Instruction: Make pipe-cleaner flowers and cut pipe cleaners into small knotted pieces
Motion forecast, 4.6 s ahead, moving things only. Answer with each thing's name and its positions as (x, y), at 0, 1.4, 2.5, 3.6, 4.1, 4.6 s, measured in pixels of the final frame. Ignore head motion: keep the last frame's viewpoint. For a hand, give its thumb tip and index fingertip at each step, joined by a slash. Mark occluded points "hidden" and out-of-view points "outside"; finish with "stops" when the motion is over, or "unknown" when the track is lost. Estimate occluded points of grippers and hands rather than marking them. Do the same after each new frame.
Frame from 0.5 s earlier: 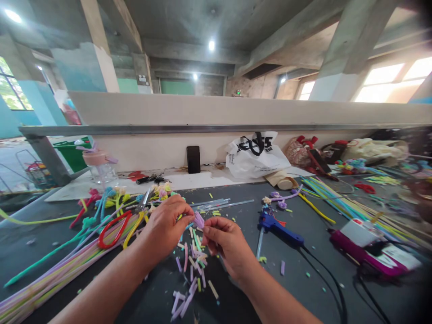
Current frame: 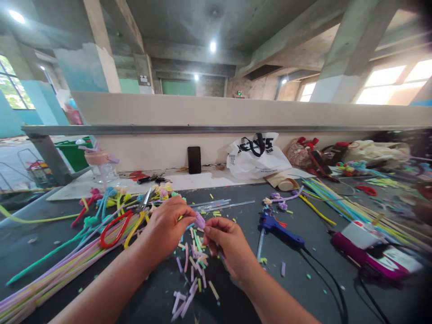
purple pipe-cleaner flower with stem: (200, 221) (214, 210) (202, 222) stops
left hand: (194, 215)/(197, 219) (181, 233)/(184, 234) (197, 216)/(196, 220) (191, 211)/(193, 208) (145, 270)/(142, 266) (171, 246)/(174, 247)
right hand: (204, 227)/(207, 231) (221, 221)/(218, 225) (207, 229)/(208, 234) (209, 230)/(212, 234) (210, 226)/(211, 229) (206, 226)/(209, 233)

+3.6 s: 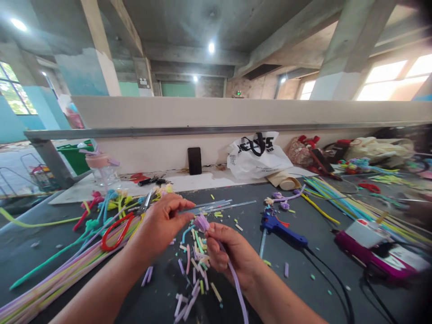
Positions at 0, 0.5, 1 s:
left hand: (191, 212)/(192, 209) (146, 273)/(142, 269) (171, 249)/(174, 250)

